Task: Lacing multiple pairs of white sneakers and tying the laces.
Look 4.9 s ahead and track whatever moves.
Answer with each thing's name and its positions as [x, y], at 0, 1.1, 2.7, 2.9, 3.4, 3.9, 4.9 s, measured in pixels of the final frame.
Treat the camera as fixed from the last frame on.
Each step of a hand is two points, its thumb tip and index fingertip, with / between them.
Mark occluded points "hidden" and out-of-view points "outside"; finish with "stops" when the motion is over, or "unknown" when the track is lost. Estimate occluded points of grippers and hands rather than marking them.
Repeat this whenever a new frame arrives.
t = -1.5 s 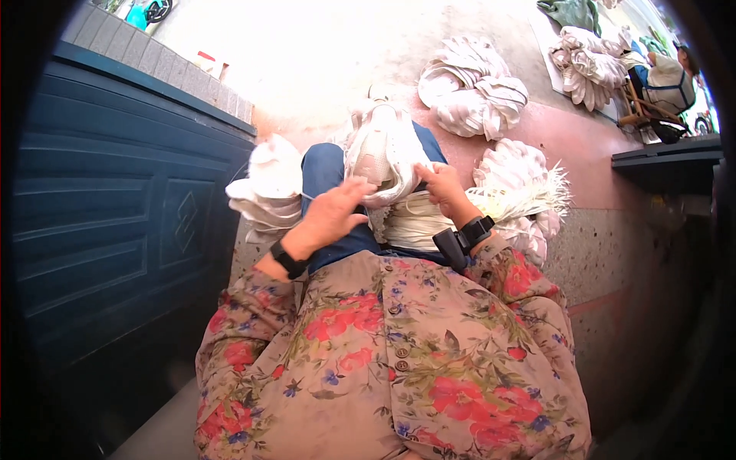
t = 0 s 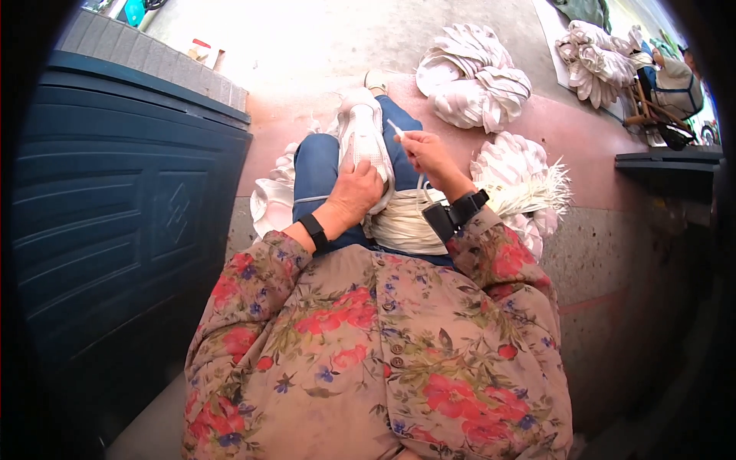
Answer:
white shoelace: [403, 137] [369, 135] [348, 124] [356, 129] [362, 137] [355, 138] [361, 137]
left hand: [373, 186]/[371, 182] [361, 135]/[356, 135] [121, 203]/[123, 202] [177, 153]/[178, 149] [344, 145]/[342, 146] [339, 143]/[338, 144] [347, 135]/[340, 136]
right hand: [401, 136]/[399, 147] [380, 133]/[381, 137] [656, 183]/[656, 175] [610, 139]/[606, 129] [388, 142]/[386, 145] [380, 138]/[378, 141] [376, 138]/[383, 140]

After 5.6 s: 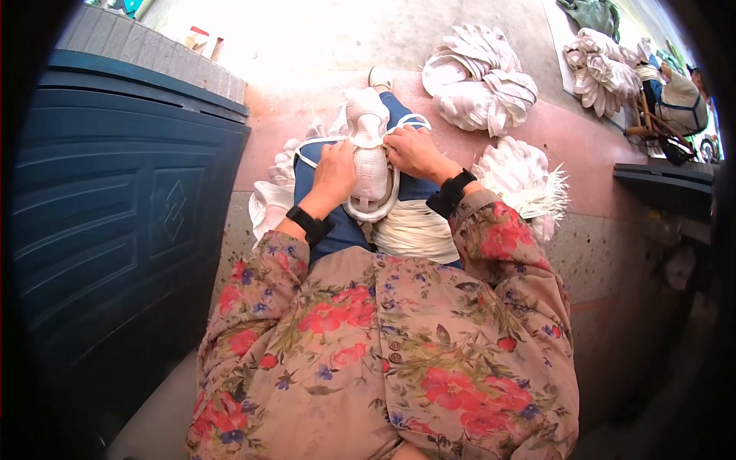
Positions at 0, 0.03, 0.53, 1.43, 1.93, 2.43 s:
white shoelace: [368, 144] [368, 144] [368, 141] [360, 140] [356, 139] [376, 156]
left hand: [349, 156]/[350, 151] [349, 155]/[351, 150] [352, 152]/[357, 147] [353, 152]/[357, 147] [359, 157]/[364, 149] [421, 199]/[418, 194]
right hand: [393, 151]/[390, 148] [393, 151]/[389, 147] [389, 154]/[385, 149] [364, 152]/[369, 153] [365, 152]/[370, 152] [405, 146]/[396, 154]

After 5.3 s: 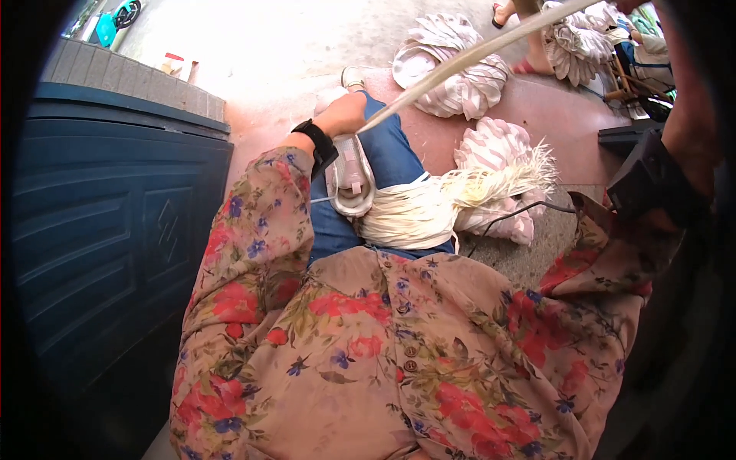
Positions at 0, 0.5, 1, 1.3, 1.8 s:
white shoelace: hidden hidden [423, 58] [385, 98] [339, 136]
left hand: [359, 119]/[358, 112] [362, 119]/[361, 112] [334, 111]/[336, 104] [327, 134]/[327, 134] [328, 137]/[332, 138]

